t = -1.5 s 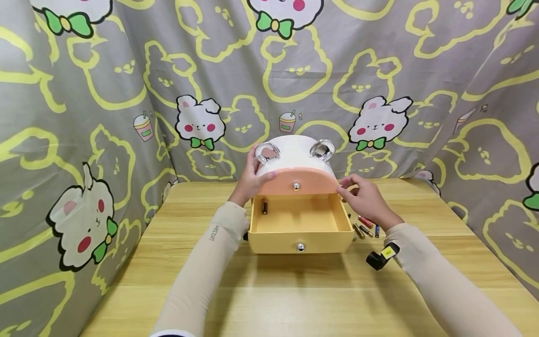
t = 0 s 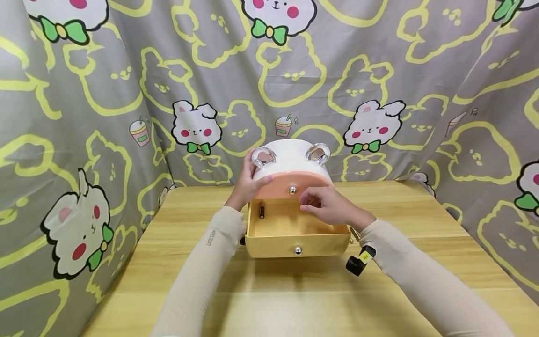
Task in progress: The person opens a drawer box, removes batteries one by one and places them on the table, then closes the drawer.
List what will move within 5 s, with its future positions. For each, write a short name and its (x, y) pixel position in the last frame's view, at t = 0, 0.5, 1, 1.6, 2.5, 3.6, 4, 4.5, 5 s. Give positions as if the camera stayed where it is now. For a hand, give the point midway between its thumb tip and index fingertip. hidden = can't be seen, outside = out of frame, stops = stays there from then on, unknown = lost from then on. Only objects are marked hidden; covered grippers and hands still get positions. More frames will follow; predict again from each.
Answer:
black and copper battery: (262, 211) (262, 211) (262, 211) (262, 211) hidden (267, 223) (266, 229) (264, 226) (269, 218)
right hand: (302, 208) (291, 215) (281, 219) (270, 220) (263, 228) (271, 233) (268, 232) (265, 231) (267, 223)

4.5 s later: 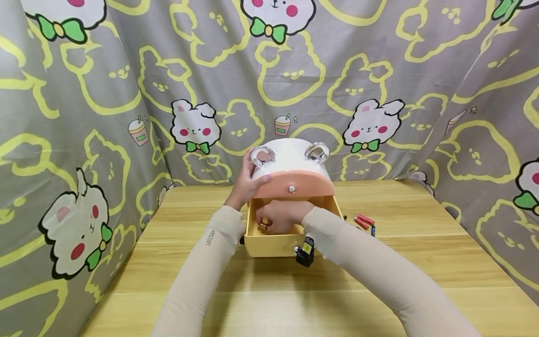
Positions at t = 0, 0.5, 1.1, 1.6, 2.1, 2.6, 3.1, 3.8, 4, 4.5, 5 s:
black and copper battery: (264, 226) (268, 218) (277, 206) (292, 201) (316, 197) (339, 193) (356, 198) (376, 215) (379, 220) (380, 228) (377, 232)
right hand: (264, 230) (266, 222) (276, 210) (291, 204) (315, 200) (336, 196) (356, 201) (375, 217) (378, 222) (380, 229) (381, 223)

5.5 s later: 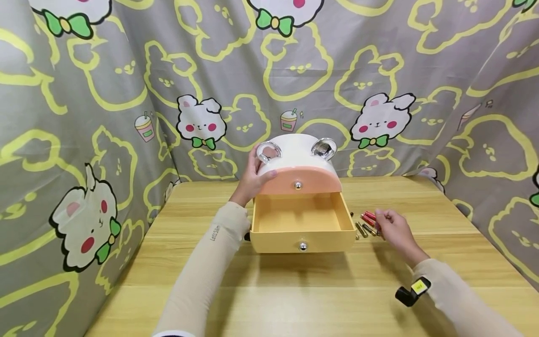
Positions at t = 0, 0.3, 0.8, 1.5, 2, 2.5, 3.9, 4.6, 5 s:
yellow drawer: (302, 227) (302, 227) (298, 230) (296, 232) (299, 230) (302, 225) (298, 206) stops
right hand: (378, 218) (363, 236) (344, 262) (292, 262) (295, 256) (300, 243) (298, 213) (295, 209) (296, 220)

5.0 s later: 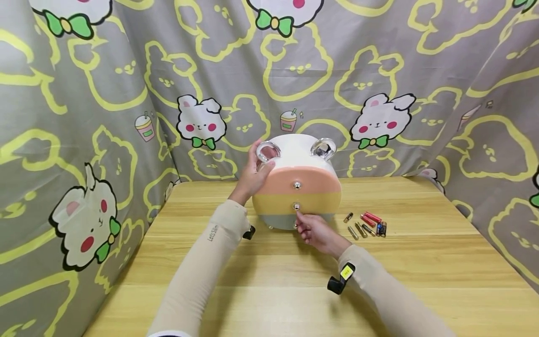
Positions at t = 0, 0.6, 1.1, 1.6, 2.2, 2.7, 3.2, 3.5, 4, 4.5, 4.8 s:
grey-green drawer: (287, 222) (287, 222) (294, 222) (294, 221) (296, 224) (297, 230) (298, 236) (299, 240) stops
right hand: (296, 220) (294, 229) (292, 228) (292, 228) (292, 233) (293, 243) (295, 255) (295, 260) (295, 267) (295, 270) (295, 272)

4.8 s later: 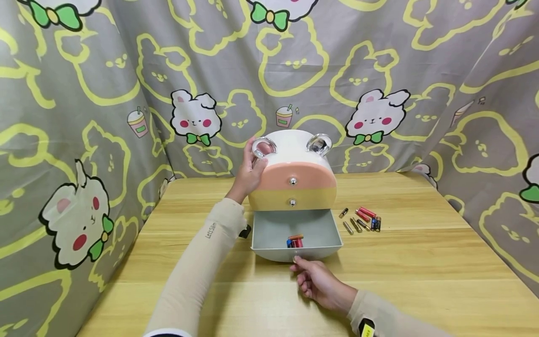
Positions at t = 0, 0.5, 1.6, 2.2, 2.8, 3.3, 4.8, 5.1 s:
orange battery: (296, 237) (296, 237) (295, 236) (296, 239) (293, 234) (296, 225) (349, 207) (359, 217)
right hand: (291, 268) (290, 267) (297, 237) (297, 243) (297, 238) (295, 227) (348, 211) (359, 220)

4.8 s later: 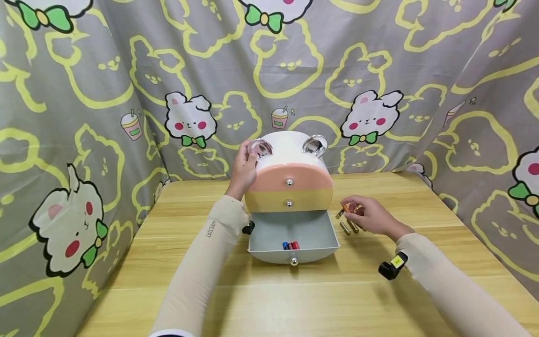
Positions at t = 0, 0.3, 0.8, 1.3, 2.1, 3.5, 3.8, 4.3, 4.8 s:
orange battery: (345, 208) (355, 217) (362, 227) (363, 232) stops
right hand: (345, 211) (355, 220) (360, 232) (360, 235) (355, 224) (296, 249) (292, 249) (296, 246) (295, 240)

